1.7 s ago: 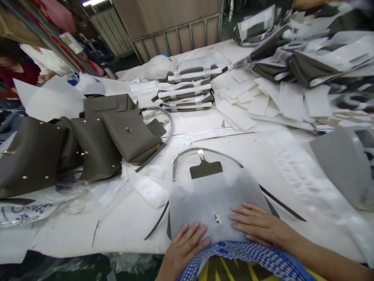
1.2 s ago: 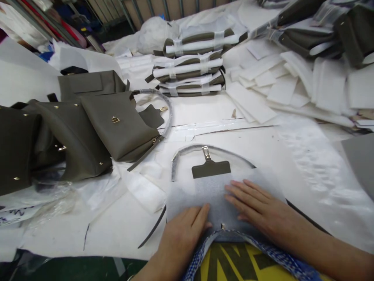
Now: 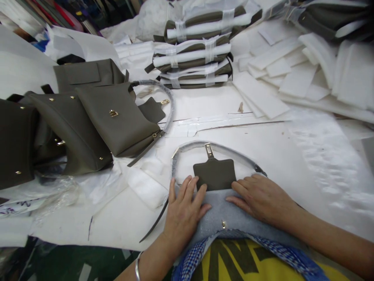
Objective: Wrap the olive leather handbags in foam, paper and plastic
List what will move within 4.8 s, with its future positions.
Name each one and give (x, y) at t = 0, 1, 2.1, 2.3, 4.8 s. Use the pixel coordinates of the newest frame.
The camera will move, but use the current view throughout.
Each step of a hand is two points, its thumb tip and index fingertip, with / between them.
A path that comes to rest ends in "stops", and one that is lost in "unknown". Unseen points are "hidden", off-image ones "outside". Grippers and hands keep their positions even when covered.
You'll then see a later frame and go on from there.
olive leather handbag: (219, 209) (233, 220) (225, 226) (227, 227) (215, 214)
translucent wrapping paper sheet: (219, 211) (244, 230) (209, 220) stops
left hand: (208, 204)/(205, 189) (227, 265)/(227, 223) (229, 273)/(221, 243) outside/(249, 276) unknown
right hand: (227, 196)/(238, 194) (224, 180)/(223, 166) (246, 230)/(219, 231) (243, 228)/(218, 229) outside

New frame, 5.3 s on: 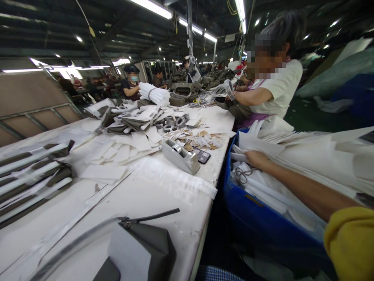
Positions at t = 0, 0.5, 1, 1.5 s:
white foam strip: hidden (220, 164) outside outside
right hand: (243, 158)/(245, 157) (225, 165)/(219, 150) outside outside

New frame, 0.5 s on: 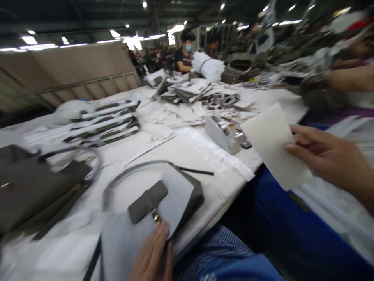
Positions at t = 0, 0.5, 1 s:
white foam strip: (276, 147) (140, 230) (125, 228)
right hand: (284, 148)/(279, 134) (156, 235)/(143, 230) (147, 233)/(126, 235)

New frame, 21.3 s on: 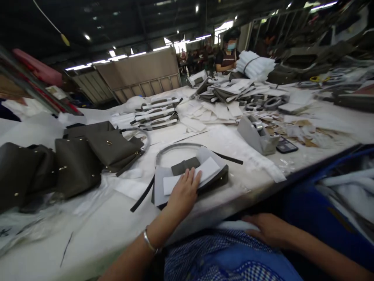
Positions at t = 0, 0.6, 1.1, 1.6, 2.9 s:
translucent wrapping paper sheet: (184, 178) (190, 172) (189, 175) (185, 176) (187, 178)
white foam strip: (235, 226) (200, 193) hidden hidden hidden
left hand: (193, 191)/(200, 173) (195, 189)/(200, 171) (200, 193)/(200, 172) (192, 190)/(204, 174) (201, 188)/(208, 174)
right hand: (253, 234)/(249, 231) (225, 189)/(219, 182) (227, 182)/(221, 178) (221, 175)/(209, 171) (225, 169)/(222, 175)

